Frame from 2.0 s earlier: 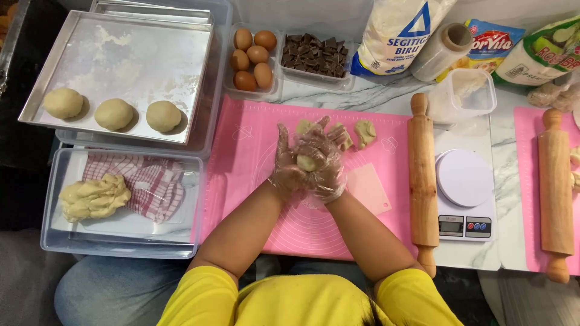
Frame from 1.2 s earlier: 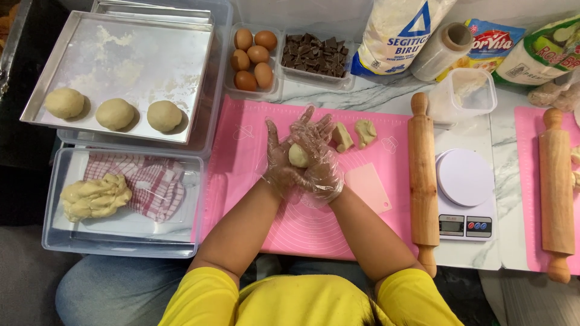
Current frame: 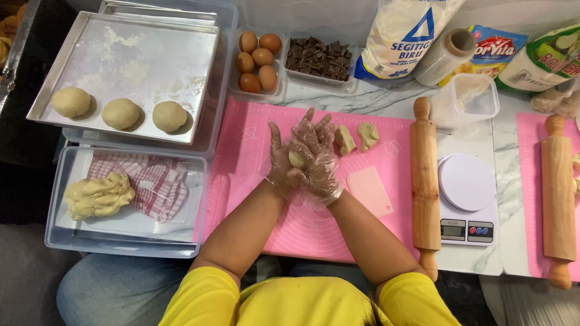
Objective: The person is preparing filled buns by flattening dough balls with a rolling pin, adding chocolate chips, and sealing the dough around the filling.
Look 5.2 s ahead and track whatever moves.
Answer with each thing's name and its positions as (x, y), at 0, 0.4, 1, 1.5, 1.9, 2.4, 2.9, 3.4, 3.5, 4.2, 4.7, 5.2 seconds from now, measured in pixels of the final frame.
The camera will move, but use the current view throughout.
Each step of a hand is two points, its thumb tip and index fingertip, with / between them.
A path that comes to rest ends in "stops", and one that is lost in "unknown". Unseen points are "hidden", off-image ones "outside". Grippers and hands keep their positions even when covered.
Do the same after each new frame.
smooth round dough ball: (298, 158) (299, 161) (303, 158) (303, 162) (309, 166) (307, 165) (297, 158) (303, 161) (304, 162) (308, 160) (293, 153) (292, 154)
left hand: (266, 117)/(316, 106) (266, 122)/(320, 109) (270, 119)/(322, 110) (259, 133)/(304, 118) (277, 122)/(329, 117) (270, 118)/(330, 112) (263, 117)/(317, 102) (275, 122)/(319, 111) (275, 122)/(319, 111) (282, 115)/(332, 109) (257, 118)/(308, 101) (255, 116)/(311, 98)
right hand: (294, 171)/(292, 135) (284, 155)/(297, 131) (294, 134)/(315, 119) (287, 124)/(322, 111) (286, 165)/(291, 127) (286, 153)/(300, 124) (280, 172)/(295, 139) (328, 180)/(326, 116) (324, 171)/(324, 114) (284, 126)/(328, 115) (294, 149)/(326, 117) (296, 170)/(307, 125)

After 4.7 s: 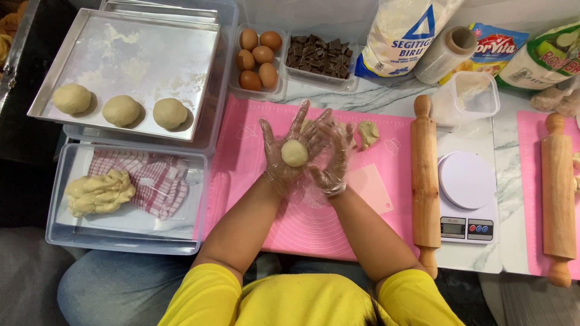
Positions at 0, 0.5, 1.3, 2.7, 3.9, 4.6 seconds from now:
left hand: (257, 118)/(309, 101) (256, 116)/(312, 98) (272, 114)/(326, 112) (261, 116)/(307, 99) (265, 112)/(318, 105) (265, 117)/(309, 105)
right hand: (294, 149)/(327, 117) (297, 170)/(308, 125) (283, 170)/(309, 132) (277, 165)/(288, 137) (278, 166)/(301, 133) (284, 162)/(302, 132)

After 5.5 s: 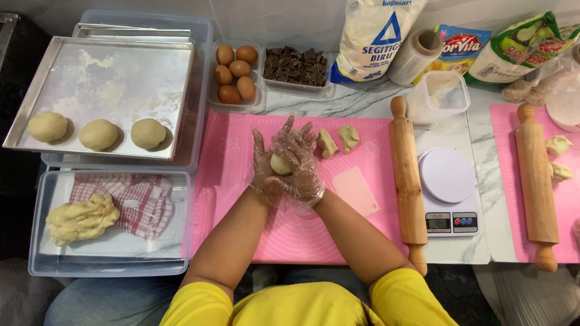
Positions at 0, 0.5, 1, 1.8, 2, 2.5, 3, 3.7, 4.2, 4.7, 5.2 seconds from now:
smooth round dough ball: (282, 162) (286, 168) (280, 162) (272, 155) (271, 156) (277, 162) (280, 166) (299, 143) (292, 136) (287, 133) (284, 133)
left hand: (249, 130)/(294, 113) (283, 137)/(283, 128) (243, 128)/(296, 120) (231, 134)/(269, 109) (232, 135)/(272, 111) (244, 131)/(285, 113) (239, 136)/(274, 114) (255, 133)/(261, 118) (289, 143)/(283, 119) (296, 145)/(276, 119) (295, 142)/(273, 120)
right hand: (264, 177)/(274, 141) (327, 171)/(326, 138) (279, 193)/(289, 137) (266, 179)/(279, 130) (281, 175)/(300, 121) (277, 193)/(292, 136) (269, 178)/(292, 137) (296, 152)/(322, 123) (300, 147)/(324, 122) (311, 158)/(322, 119) (324, 158)/(327, 117)

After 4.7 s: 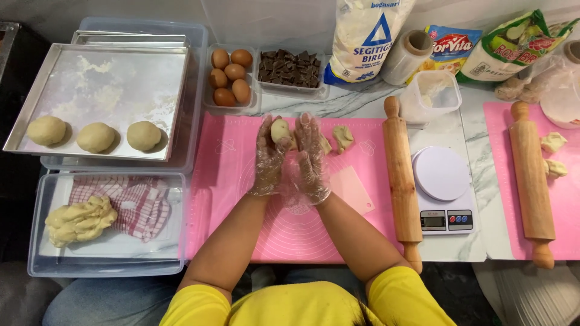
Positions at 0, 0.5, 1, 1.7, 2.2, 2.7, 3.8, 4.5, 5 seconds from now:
smooth round dough ball: (280, 131) (276, 131) (233, 149) (39, 89) (53, 86) (66, 91) (69, 96) stops
left hand: (289, 143)/(270, 118) (289, 141)/(266, 120) (254, 165)/(219, 131) (66, 95)/(33, 75) (74, 89)/(45, 73) (77, 94)/(58, 78) (168, 126)/(166, 86) (293, 168)/(290, 161) (288, 146)/(281, 140)
right hand: (303, 155)/(314, 117) (316, 155)/(319, 115) (321, 148)/(319, 120) (310, 147)/(308, 129) (306, 142)/(301, 132) (302, 140)/(302, 130) (308, 137)/(306, 129) (307, 137)/(299, 143) (304, 140)/(299, 154)

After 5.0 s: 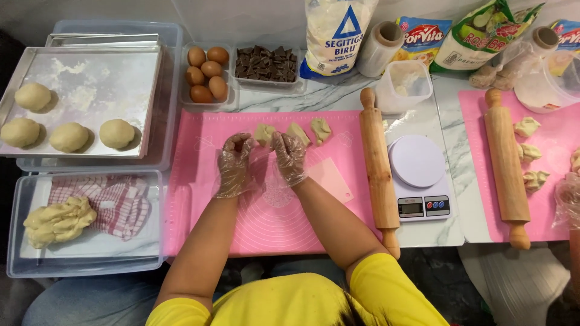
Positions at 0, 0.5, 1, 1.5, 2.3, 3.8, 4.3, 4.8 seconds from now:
small irregular dough piece: (264, 134) (264, 134) (267, 138) (264, 140) (255, 136) (279, 151) (278, 142) (268, 140)
left hand: (256, 141)/(249, 135) (244, 137)/(241, 131) (248, 139)/(237, 130) (251, 141)/(243, 131) (252, 141)/(254, 132) (234, 139)/(244, 135) (239, 138)/(249, 136) (266, 148)/(263, 142)
right hand: (272, 134)/(268, 149) (260, 141)/(264, 137) (265, 148)/(266, 129) (266, 147)/(262, 139) (253, 147)/(260, 132) (263, 147)/(270, 150) (296, 131)/(279, 132) (265, 139)/(270, 127)

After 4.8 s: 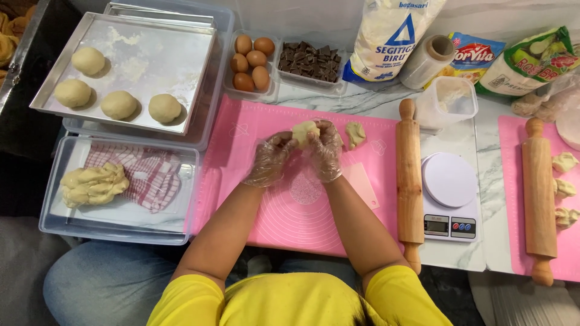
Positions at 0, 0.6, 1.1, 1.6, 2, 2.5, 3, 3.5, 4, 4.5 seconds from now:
small irregular dough piece: (305, 133) (324, 137) (317, 147) (310, 142) (315, 134) (304, 145) (282, 146) (321, 136) (323, 143) (295, 129)
left hand: (301, 141)/(299, 135) (297, 140)/(297, 138) (300, 141)/(299, 138) (304, 121)/(302, 117) (302, 133)/(302, 124) (301, 127)/(305, 120) (265, 122)/(281, 131) (295, 123)/(312, 119) (292, 123)/(308, 117) (302, 124)/(298, 113)
right hand: (305, 131)/(310, 121) (351, 139)/(330, 120) (333, 130)/(320, 138) (315, 136)/(308, 136) (315, 150)/(312, 135) (314, 138)/(323, 122) (311, 132)/(316, 122) (306, 131)/(318, 125) (310, 134)/(324, 141) (302, 134)/(328, 121)

